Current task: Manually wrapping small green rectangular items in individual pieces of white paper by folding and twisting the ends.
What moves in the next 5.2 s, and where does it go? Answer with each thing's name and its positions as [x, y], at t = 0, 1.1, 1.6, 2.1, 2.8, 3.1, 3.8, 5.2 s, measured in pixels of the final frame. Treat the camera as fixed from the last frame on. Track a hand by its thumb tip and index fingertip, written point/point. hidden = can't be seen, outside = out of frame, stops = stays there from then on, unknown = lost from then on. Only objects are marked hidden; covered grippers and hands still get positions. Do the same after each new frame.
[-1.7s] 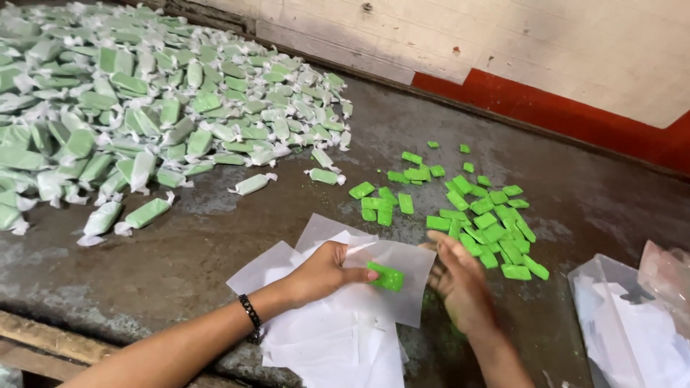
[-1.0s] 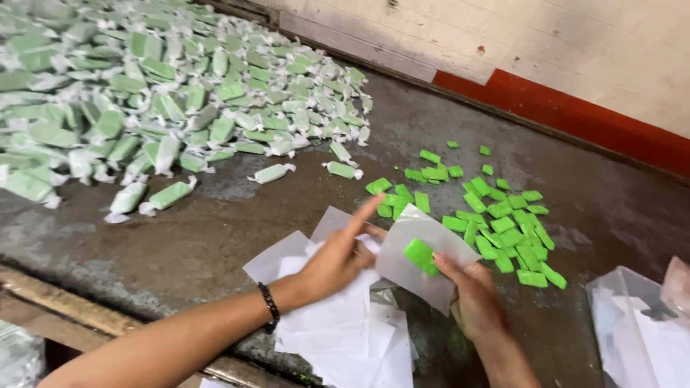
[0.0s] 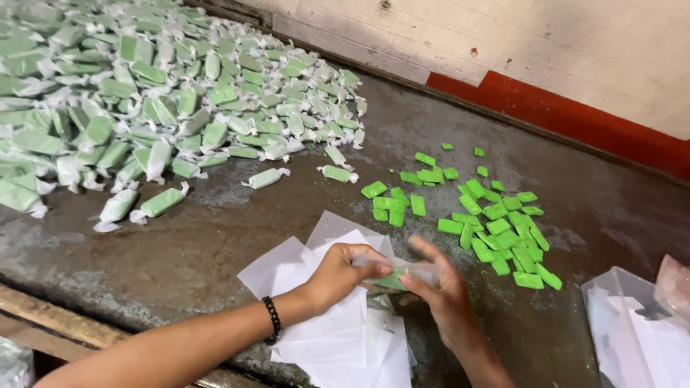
green rectangular candy: [388, 279] [385, 266] [401, 285] [399, 273] [405, 298] hidden hidden hidden
white wrapping paper: [396, 273] [390, 255] [406, 280] [399, 273] [405, 298] hidden hidden hidden
green rectangular candy: hidden hidden hidden hidden hidden hidden [474, 237] [403, 269]
white wrapping paper: [273, 268] [273, 268] [273, 268] [273, 268] [273, 268] [273, 268] [280, 267] [401, 272]
left hand: [390, 268]/[392, 264] [380, 256]/[381, 256] [402, 304]/[399, 281] [390, 285]/[392, 268] [397, 311]/[383, 301] [338, 192]/[327, 156] [320, 249]/[313, 238] [391, 265]/[392, 236]
right hand: [402, 278]/[410, 241] [419, 267]/[419, 270] [408, 279]/[403, 275] [415, 274]/[410, 270] [415, 281]/[423, 276] [450, 258]/[446, 254] [469, 256]/[477, 238] [417, 273]/[419, 264]

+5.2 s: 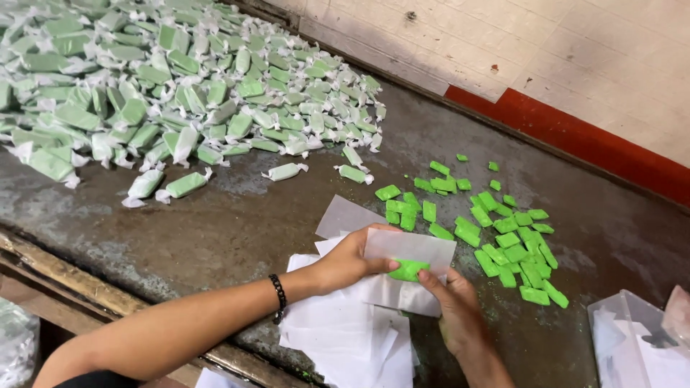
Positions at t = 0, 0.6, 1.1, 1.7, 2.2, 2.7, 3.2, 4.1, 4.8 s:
green rectangular candy: [409, 269] [406, 270] [407, 266] [401, 268] [393, 267] [417, 264] [415, 270] [405, 280] [417, 268]
white wrapping paper: [408, 269] [411, 272] [414, 267] [420, 266] [410, 262] [439, 255] [431, 259] [415, 281] [427, 268]
left hand: [398, 264]/[401, 237] [398, 271]/[405, 259] [400, 263]/[404, 236] [407, 283]/[411, 272] [394, 261]/[383, 258] [397, 266]/[398, 229] [397, 271]/[397, 218] [396, 275]/[393, 278] [401, 263]/[400, 272]
right hand: [421, 274]/[424, 266] [414, 278]/[410, 264] [418, 275]/[411, 261] [415, 283]/[401, 271] [410, 279]/[418, 247] [427, 277]/[440, 242] [421, 282]/[433, 242] [397, 289]/[399, 279] [441, 269]/[443, 271]

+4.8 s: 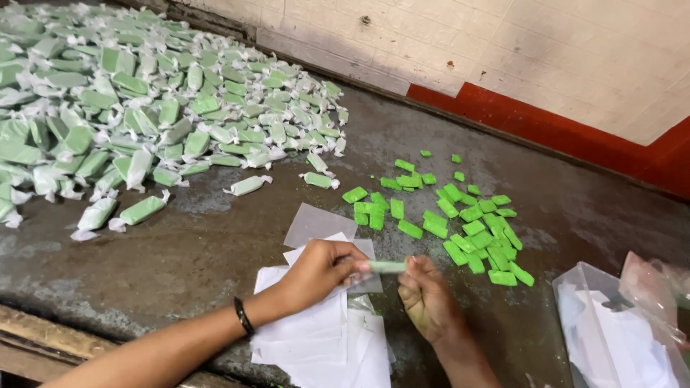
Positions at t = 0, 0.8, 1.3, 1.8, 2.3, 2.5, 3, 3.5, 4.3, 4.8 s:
green rectangular candy: [410, 228] [410, 233] [397, 256] [376, 266] [374, 258] [375, 261] [373, 265] [377, 262] [360, 253] [374, 274]
white wrapping paper: [319, 226] [321, 221] [366, 247] [379, 261] [383, 257] [384, 263] [377, 267] [384, 268] [363, 246] [375, 265]
left hand: [367, 264]/[368, 273] [308, 231]/[286, 217] [345, 246]/[349, 251] [370, 269]/[368, 274] [365, 261]/[363, 265] [366, 264]/[369, 259] [365, 264]/[361, 260] [362, 256]/[362, 240] [355, 253]/[351, 248] [352, 251]/[357, 253]
right hand: [410, 264]/[412, 266] [412, 257]/[418, 227] [402, 261]/[402, 250] [383, 268]/[380, 259] [434, 256]/[426, 238] [394, 267]/[388, 254] [384, 276]/[379, 262] [389, 273]/[383, 261] [412, 270]/[409, 250] [383, 275]/[406, 236]

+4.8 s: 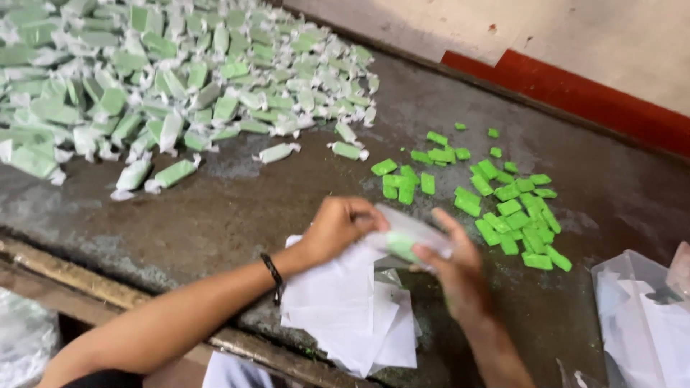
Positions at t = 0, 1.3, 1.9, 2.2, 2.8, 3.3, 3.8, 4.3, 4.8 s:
green rectangular candy: [487, 232] [487, 232] [487, 232] [487, 232] [451, 234] [413, 239] [416, 233] [412, 239] [418, 237]
white wrapping paper: hidden [439, 241] [439, 241] [439, 241] [397, 223] [454, 250] [451, 236] [465, 244] [467, 240]
left hand: [381, 222]/[387, 224] [395, 252]/[405, 234] [383, 239]/[390, 239] [348, 226]/[338, 204] [352, 213]/[333, 196] [406, 231]/[404, 232] [401, 226]/[397, 199] [400, 235]/[407, 204] [414, 254]/[426, 214]
right hand: [413, 248]/[438, 210] [426, 241]/[421, 241] [432, 240]/[430, 236] [489, 248]/[495, 234] [462, 240]/[467, 225] [433, 239]/[431, 233] [428, 241]/[463, 204] [423, 247]/[416, 231] [427, 241]/[420, 228]

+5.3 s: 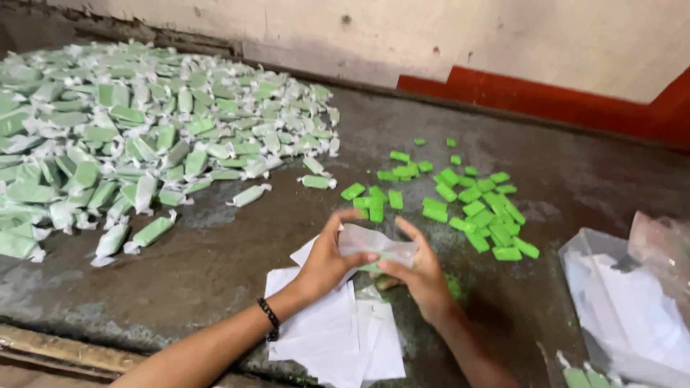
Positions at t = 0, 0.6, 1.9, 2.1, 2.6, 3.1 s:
green rectangular candy: [372, 264] [378, 269] [383, 240] hidden hidden hidden
white wrapping paper: [375, 249] [404, 255] [398, 236] hidden hidden hidden
green rectangular candy: [434, 214] [434, 214] [434, 214] [430, 213] [418, 228] [366, 264]
white wrapping paper: [309, 255] [309, 255] [309, 255] [309, 255] [346, 256] [349, 254]
left hand: [376, 255]/[360, 223] [374, 262]/[372, 257] [356, 242]/[359, 246] [320, 237]/[298, 209] [322, 243]/[316, 240] [346, 249]/[338, 237]
right hand: [380, 263]/[398, 220] [387, 263]/[383, 257] [404, 247]/[407, 241] [429, 233]/[434, 211] [423, 237]/[425, 224] [371, 268]/[375, 256]

